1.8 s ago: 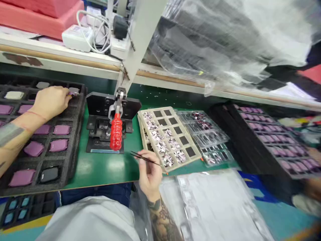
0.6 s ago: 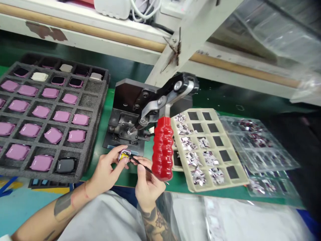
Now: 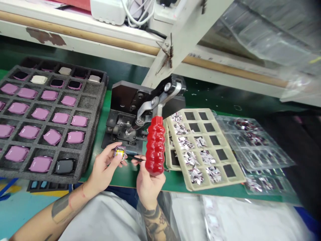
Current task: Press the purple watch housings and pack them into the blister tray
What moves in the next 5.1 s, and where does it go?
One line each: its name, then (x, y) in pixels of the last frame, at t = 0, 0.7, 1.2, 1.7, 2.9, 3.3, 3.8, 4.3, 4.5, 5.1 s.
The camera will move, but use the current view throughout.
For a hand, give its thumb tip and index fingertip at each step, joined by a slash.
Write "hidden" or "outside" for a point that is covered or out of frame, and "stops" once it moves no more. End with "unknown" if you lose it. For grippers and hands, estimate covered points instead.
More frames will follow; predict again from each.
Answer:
black tweezers: (136, 158) (145, 159) stops
purple watch housing: (119, 153) (121, 158) (122, 161) (125, 163) (122, 165) (121, 164) (124, 165) (122, 166) (119, 162) (125, 165)
purple watch back cover: hidden hidden hidden hidden hidden hidden hidden hidden (216, 222) (221, 228)
left hand: (122, 155)/(122, 146) (121, 161)/(119, 155) (124, 165)/(124, 157) (127, 164)/(131, 161) (127, 164)/(127, 167) (125, 163)/(125, 167) (125, 166)/(126, 165) (129, 172)/(126, 160) (127, 166)/(121, 152) (129, 169)/(127, 157)
right hand: (141, 163)/(140, 159) (160, 159)/(153, 150) (182, 127)/(179, 128) (160, 159)/(158, 157) (131, 161)/(127, 159) (124, 169)/(122, 159) (151, 174)/(153, 163) outside/(230, 232) (215, 228)/(222, 221) (210, 219)/(211, 212)

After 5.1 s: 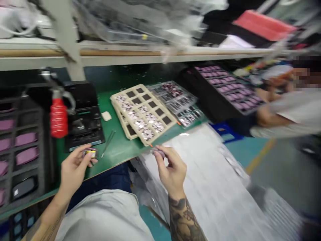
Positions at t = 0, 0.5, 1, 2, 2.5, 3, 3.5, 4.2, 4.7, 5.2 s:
red press lever: (59, 118) (59, 118) (59, 118) (59, 118) (59, 118) (79, 82) (41, 20) stops
purple watch housing: (90, 153) (79, 147) (80, 147) (81, 149) (75, 150) (78, 162) (80, 165) (70, 147) (63, 133) (63, 133)
purple watch housing: hidden hidden hidden hidden hidden hidden hidden (97, 140) (76, 156) outside
purple watch back cover: (159, 153) (75, 162) (84, 147) (85, 149) (79, 150) (82, 161) (84, 164) hidden hidden hidden
left hand: (93, 153)/(90, 146) (85, 152)/(81, 140) (81, 148)/(85, 140) (82, 151)/(87, 145) (75, 150)/(82, 146) (89, 165)/(83, 158) (85, 170)/(84, 157) (83, 143)/(87, 134) (72, 159)/(78, 146) (9, 125)/(10, 117)
right hand: (153, 152)/(152, 147) (78, 170)/(68, 157) (90, 151)/(81, 145) (88, 148)/(87, 149) (83, 149)/(83, 147) outside/(0, 53) (86, 140)/(76, 132) (103, 145)/(94, 133) (90, 155)/(73, 151) unknown

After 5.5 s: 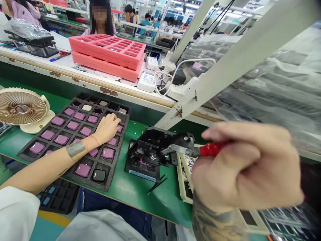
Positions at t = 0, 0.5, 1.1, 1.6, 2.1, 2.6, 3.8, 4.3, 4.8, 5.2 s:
black tweezers: (157, 185) (157, 185) (163, 191) (168, 196) (160, 191) (160, 188) (163, 186) stops
red press lever: (216, 149) (180, 174) stops
purple watch housing: (110, 114) (111, 113) (140, 186) (142, 182) (143, 183) (142, 184) (139, 182) (140, 184) (140, 185) (144, 189)
left hand: (118, 127)/(120, 125) (114, 113)/(111, 112) (141, 187)/(139, 175) (145, 185)/(144, 176) (144, 188)/(144, 175) (144, 189)/(145, 175) (140, 185)/(137, 178) (141, 186)/(138, 180) (140, 187)/(140, 182) (147, 192)/(148, 192)
right hand: (226, 137)/(207, 130) (193, 176)/(194, 167) (164, 199)/(158, 188) (153, 190)/(155, 189) (152, 190)/(152, 188) (153, 188)/(153, 187) (189, 182)/(183, 176) (202, 169)/(201, 169) (211, 180)/(207, 180) (150, 188)/(153, 191)

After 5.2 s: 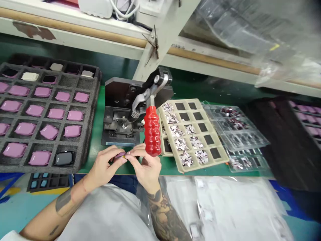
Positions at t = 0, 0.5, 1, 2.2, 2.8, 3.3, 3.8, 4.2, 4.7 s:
red press lever: (152, 131) (152, 131) (152, 131) (152, 131) (152, 131) (152, 131) (152, 131) (152, 131) (219, 108)
purple watch housing: (120, 157) (119, 154) (116, 156) (112, 150) (120, 152) (115, 147) (117, 146) (115, 150) (118, 151)
purple watch back cover: hidden hidden hidden (207, 211) (140, 155) (113, 156) (117, 146) (116, 150) (118, 151)
left hand: (125, 158)/(127, 157) (121, 154)/(123, 156) (120, 156)/(121, 158) (121, 156)/(116, 143) (123, 154)/(123, 145) (119, 154)/(120, 140) (116, 147)/(118, 141) (114, 149)/(119, 147) (122, 157)/(118, 145)
right hand: (127, 154)/(130, 156) (118, 162)/(121, 151) (121, 164)/(119, 154) (211, 215)/(205, 212) (145, 160)/(142, 156) (120, 160)/(113, 155) (122, 150)/(121, 140) (125, 148)/(124, 144) unknown

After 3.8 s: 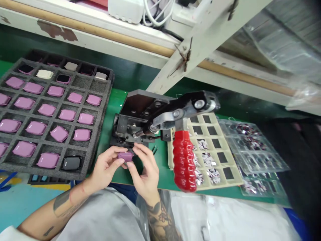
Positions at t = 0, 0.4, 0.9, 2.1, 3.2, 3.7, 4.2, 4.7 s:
black tweezers: (154, 150) (154, 150) (154, 150) (154, 150) (154, 150) (152, 155) (150, 161) (166, 191)
red press lever: (184, 161) (184, 161) (284, 155) (250, 41) (250, 41) (171, 128) (161, 155) (161, 155)
purple watch housing: hidden hidden hidden (152, 158) (72, 112) (98, 86) stops
purple watch housing: (125, 157) (124, 162) (125, 161) hidden (126, 140) hidden hidden hidden
purple watch housing: (63, 78) (63, 78) (63, 78) (63, 78) (63, 78) (63, 78) (64, 79) (54, 96)
left hand: (124, 158)/(127, 151) (122, 159)/(126, 157) (129, 169)/(125, 154) (125, 144)/(134, 139) (78, 112)/(82, 108) (97, 85)/(98, 82) (70, 73)/(63, 77) (54, 102)/(66, 97)
right hand: (130, 161)/(130, 150) (135, 161)/(134, 156) unknown

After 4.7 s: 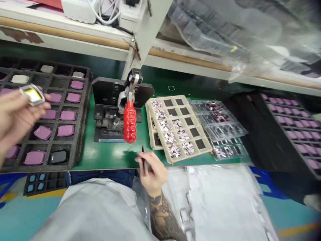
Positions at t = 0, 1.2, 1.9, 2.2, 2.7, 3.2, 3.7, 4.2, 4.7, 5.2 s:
black tweezers: (143, 161) (128, 150) (182, 130) (134, 142) stops
purple watch housing: (33, 94) (111, 145) (109, 144) (109, 145) (111, 146) (114, 147) (110, 146) (106, 148) (109, 148) (112, 149)
left hand: (33, 101)/(45, 95) (114, 145)/(114, 137) (109, 144)/(109, 138) (109, 146)/(108, 141) (110, 147)/(109, 142) (116, 149)/(118, 148) (115, 148)/(116, 151) (110, 147)/(112, 150) (113, 150)/(110, 141) (114, 150)/(108, 137)
right hand: (140, 158)/(138, 153) (129, 147)/(127, 146) (175, 133)/(177, 130) (140, 144)/(135, 140) (165, 123)/(160, 122) (135, 138)/(134, 137) (116, 143)/(115, 143) (113, 154)/(105, 145) (206, 175)/(201, 169) (192, 176)/(192, 169)

